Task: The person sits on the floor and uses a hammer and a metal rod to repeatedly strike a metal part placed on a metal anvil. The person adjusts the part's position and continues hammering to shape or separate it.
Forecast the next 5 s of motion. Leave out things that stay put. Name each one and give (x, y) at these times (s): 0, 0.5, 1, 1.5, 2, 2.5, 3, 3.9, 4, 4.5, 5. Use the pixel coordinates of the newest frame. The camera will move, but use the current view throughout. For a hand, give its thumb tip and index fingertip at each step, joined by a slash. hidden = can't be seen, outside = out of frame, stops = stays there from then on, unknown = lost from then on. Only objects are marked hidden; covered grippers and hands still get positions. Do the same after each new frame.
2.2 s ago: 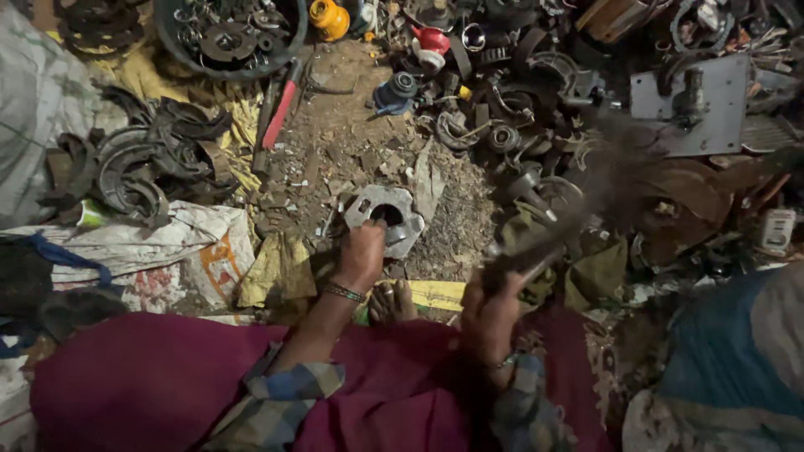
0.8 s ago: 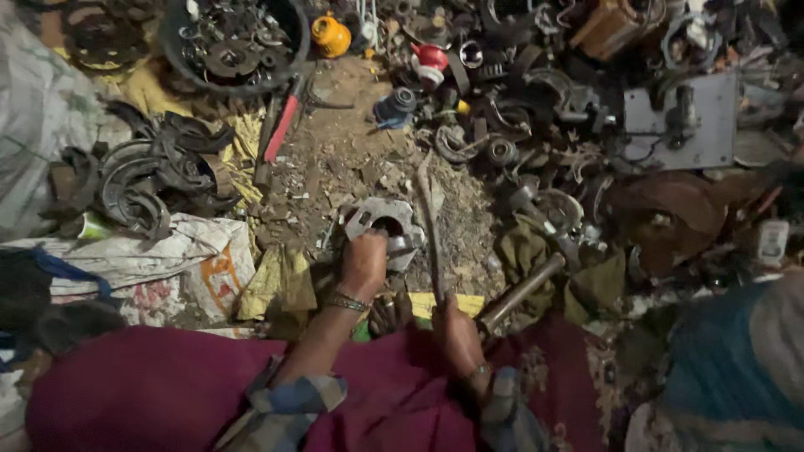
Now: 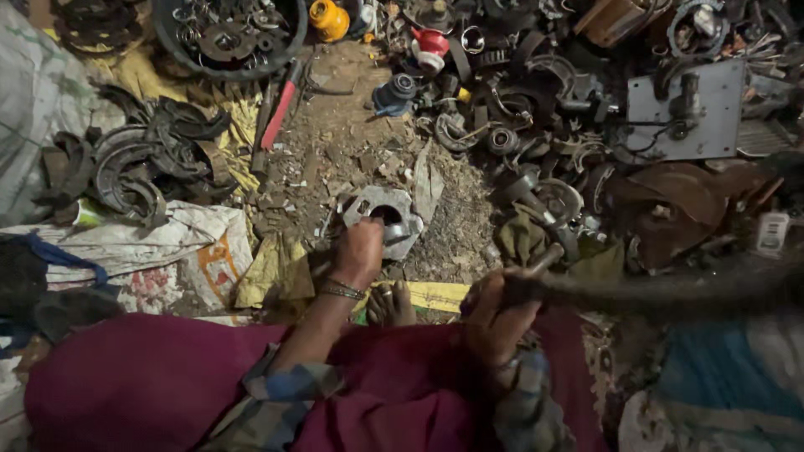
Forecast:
long curved metal blade: (653, 294) (644, 224) (591, 191) (513, 189) (481, 178) (501, 188) (574, 201) (445, 238) (502, 206) (449, 238) (426, 241)
right hand: (477, 284)/(488, 275) (485, 270)/(492, 274) (488, 272)/(502, 266) (463, 281)/(479, 267) (450, 279)/(462, 266) (516, 324)/(527, 321) (476, 279)/(486, 271) (434, 289)/(444, 277) (454, 284)/(467, 272) (438, 292)/(453, 278) (420, 309)/(435, 290)

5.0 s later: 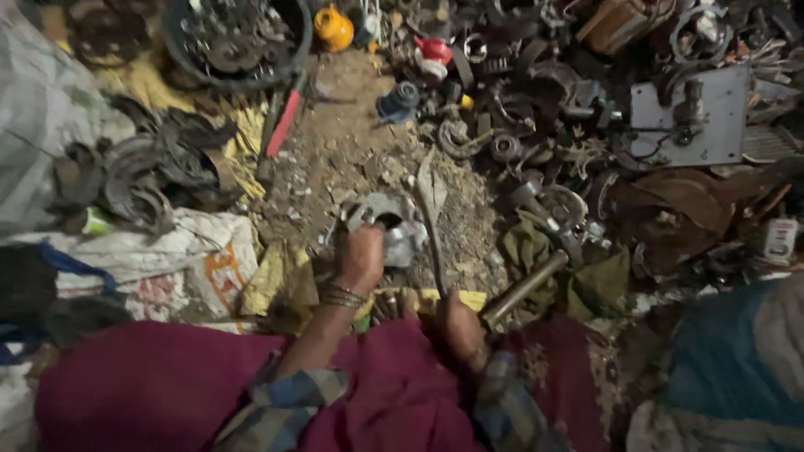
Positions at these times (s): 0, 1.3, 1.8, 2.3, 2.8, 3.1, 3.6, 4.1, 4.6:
long curved metal blade: (433, 245) (450, 234) (441, 238) (441, 228) (437, 229) (482, 239) (472, 229) (433, 230) (439, 223)
small shiny metal part: (393, 236) (403, 248) (406, 250) (405, 249) (407, 251) (407, 253) (410, 250) (407, 248) (401, 246)
left hand: (374, 238)/(378, 234) (399, 260)/(397, 253) (398, 263)/(399, 257) (396, 259)/(398, 255) (392, 258)/(397, 254) (392, 256)/(394, 257) (393, 259)/(394, 260) (393, 255)/(396, 254) (388, 251)/(389, 251)
right hand: (426, 313)/(441, 294) (439, 308)/(458, 277) (443, 302)/(459, 281) (443, 292)/(458, 277) (439, 289)/(452, 282) (453, 286)/(464, 276) (450, 285)/(461, 276) (442, 283)/(450, 278) (438, 286)/(449, 280)

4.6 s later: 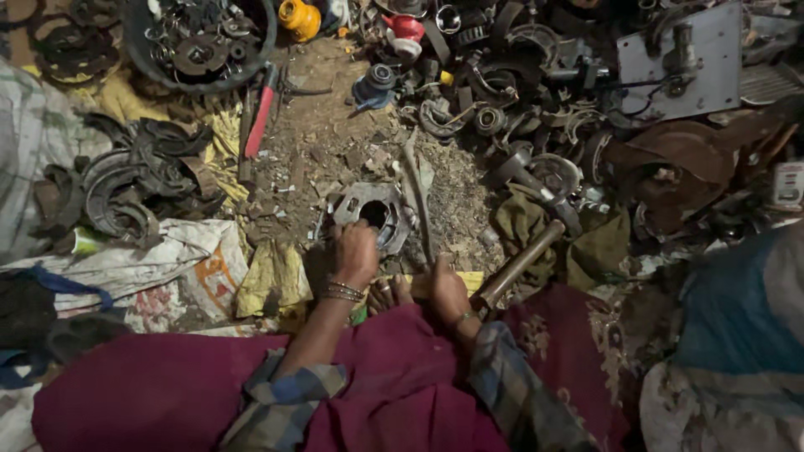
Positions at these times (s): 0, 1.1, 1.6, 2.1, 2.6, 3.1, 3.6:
long curved metal blade: (420, 207) (409, 220) (437, 217) (421, 217) (435, 219) (434, 220) (472, 201)
small shiny metal part: (383, 235) (374, 221) (379, 223) (383, 230) stops
left hand: (370, 241)/(372, 241) (367, 236)/(361, 225) (355, 232)/(361, 227) (361, 234)/(367, 227) (360, 232)/(369, 221) (353, 235)/(361, 227) (364, 233)/(365, 236)
right hand: (426, 270)/(437, 262) (424, 284)/(434, 273) (434, 274)/(442, 265) (428, 282)/(439, 263) (430, 281)/(440, 270) (433, 284)/(444, 274) (448, 273)/(455, 259)

